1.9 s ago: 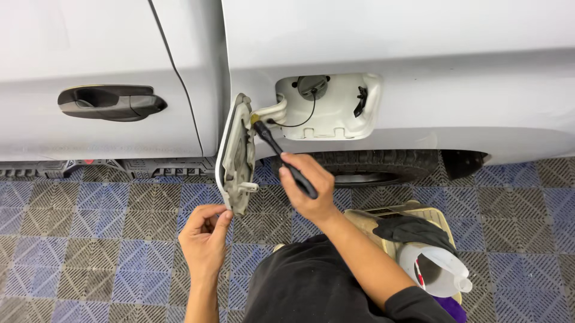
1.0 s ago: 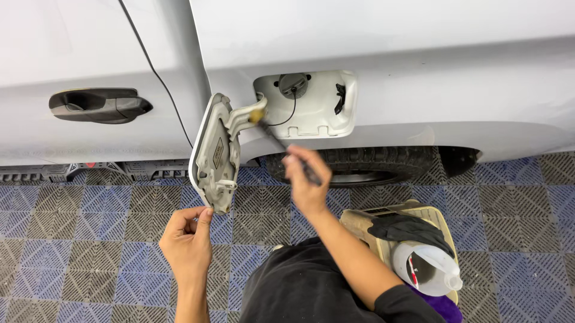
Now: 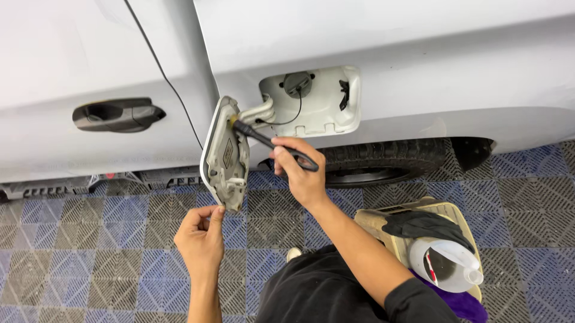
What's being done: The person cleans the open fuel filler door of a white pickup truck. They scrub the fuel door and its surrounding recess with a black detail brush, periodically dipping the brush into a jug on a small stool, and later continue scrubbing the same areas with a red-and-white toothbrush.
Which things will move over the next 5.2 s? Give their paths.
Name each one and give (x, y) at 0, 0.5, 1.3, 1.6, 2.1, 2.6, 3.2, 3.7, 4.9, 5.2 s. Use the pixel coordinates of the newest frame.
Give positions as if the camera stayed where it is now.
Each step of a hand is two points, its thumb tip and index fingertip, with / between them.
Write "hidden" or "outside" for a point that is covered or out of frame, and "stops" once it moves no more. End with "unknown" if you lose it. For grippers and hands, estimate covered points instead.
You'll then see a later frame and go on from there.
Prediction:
black detail brush: (272, 144) (277, 164) (269, 115) (266, 118) (270, 107) (266, 165) (268, 180) (288, 190) (465, 295) (413, 264)
left hand: (221, 207)/(217, 210) (219, 207)/(218, 210) (218, 208)/(215, 212) (218, 208)/(216, 212) (217, 206)/(215, 209) (216, 207)/(214, 209) (213, 208)/(210, 211) (209, 209)/(204, 215) (194, 202)/(181, 205) (199, 191)/(191, 186)
right hand: (283, 150)/(278, 142) (285, 162)/(277, 153) (281, 117)/(273, 112) (277, 117)/(271, 113) (283, 108)/(275, 108) (278, 168)/(271, 158) (275, 179)/(269, 175) (304, 193)/(297, 188) (473, 287)/(472, 282) (426, 259)/(419, 251)

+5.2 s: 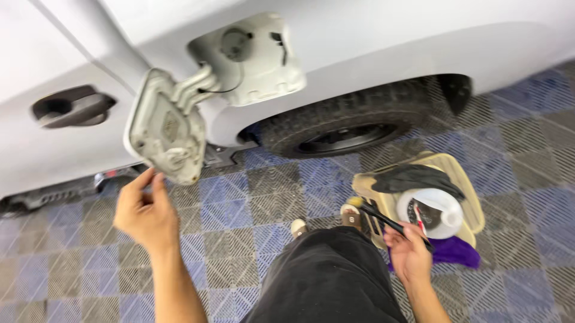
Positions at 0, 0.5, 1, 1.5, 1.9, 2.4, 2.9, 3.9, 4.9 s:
black detail brush: (391, 223) (224, 184) (218, 183) (236, 173) (239, 185) (237, 174) (230, 127) (234, 126) (208, 117)
left hand: (157, 176)/(147, 171) (149, 173)/(145, 168) (123, 168)/(113, 152) (148, 166)/(127, 143) (155, 169)/(126, 143) (152, 173)/(124, 145) (149, 175)/(123, 147) (151, 173)/(125, 146) (151, 170)/(126, 146)
right hand: (404, 217)/(396, 210) (233, 188)/(227, 177) (228, 190)/(222, 177) (247, 187)/(242, 178) (249, 181)/(243, 175) (244, 165)/(239, 160) (240, 132)/(234, 126) (244, 131)/(238, 125) (222, 129)/(216, 120)

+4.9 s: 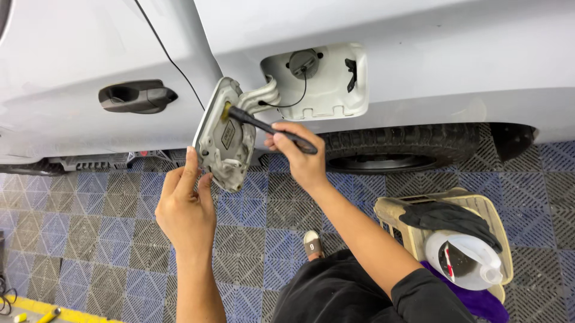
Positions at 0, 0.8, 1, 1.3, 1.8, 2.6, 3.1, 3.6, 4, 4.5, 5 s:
black detail brush: (270, 129) (266, 119) (270, 91) (265, 90) (279, 130) (286, 112) (278, 136) (283, 138) (290, 139) (319, 115) (309, 105)
right hand: (282, 144)/(277, 134) (274, 112)/(268, 107) (281, 91)/(274, 92) (273, 87)/(269, 87) (285, 126)/(283, 122) (284, 121)/(283, 115) (286, 139)/(289, 131) (283, 147)/(287, 138) (289, 149)/(293, 140) (322, 121)/(319, 114) (318, 108)/(313, 102)

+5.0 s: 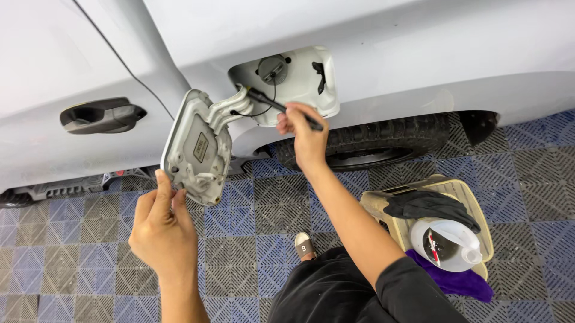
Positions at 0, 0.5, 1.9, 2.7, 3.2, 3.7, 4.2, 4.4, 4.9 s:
black detail brush: (283, 109) (275, 120) (245, 142) (265, 141) (278, 138) (260, 138) (252, 141) (257, 146) (256, 160)
right hand: (292, 111)/(287, 105) (284, 118)/(280, 112) (256, 146)/(254, 138) (266, 146)/(264, 138) (285, 141)/(283, 133) (255, 152)/(256, 142) (258, 148)/(255, 139) (262, 151)/(257, 145) (262, 159)/(258, 151)

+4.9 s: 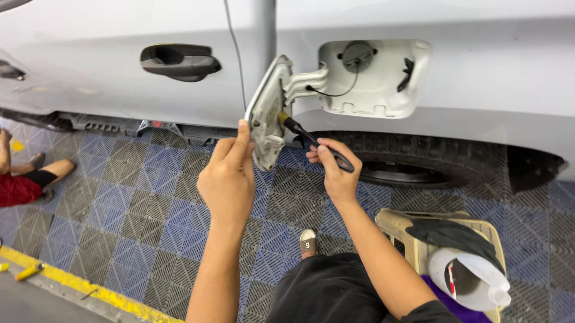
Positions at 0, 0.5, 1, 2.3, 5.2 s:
black detail brush: (315, 142) (312, 116) (306, 123) (302, 141) (470, 287)
left hand: (250, 144)/(245, 121) (247, 146)/(240, 123) (244, 147)/(236, 126) (237, 150)/(230, 128) (239, 157)/(234, 136)
right hand: (322, 142)/(319, 134) (323, 130)/(317, 120) (313, 135)/(310, 125) (306, 136)/(300, 139) (466, 269)/(473, 270)

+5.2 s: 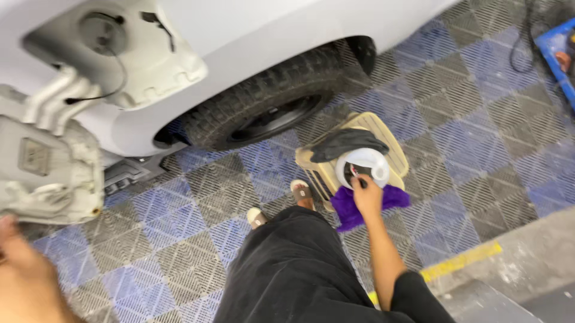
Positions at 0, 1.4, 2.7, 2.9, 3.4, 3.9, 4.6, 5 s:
black detail brush: (359, 179) (108, 201) (136, 231) (147, 204) (138, 206) (101, 205) (130, 214) (140, 193)
left hand: (44, 222)/(9, 206) outside outside outside outside outside (4, 205)/outside (4, 205)/outside
right hand: (349, 167)/(355, 164) (134, 211)/(122, 202) (149, 237)/(137, 231) (165, 211)/(154, 205) (159, 212)/(151, 206) (116, 204)/(104, 198) (144, 221)/(134, 214) (156, 192)/(148, 188)

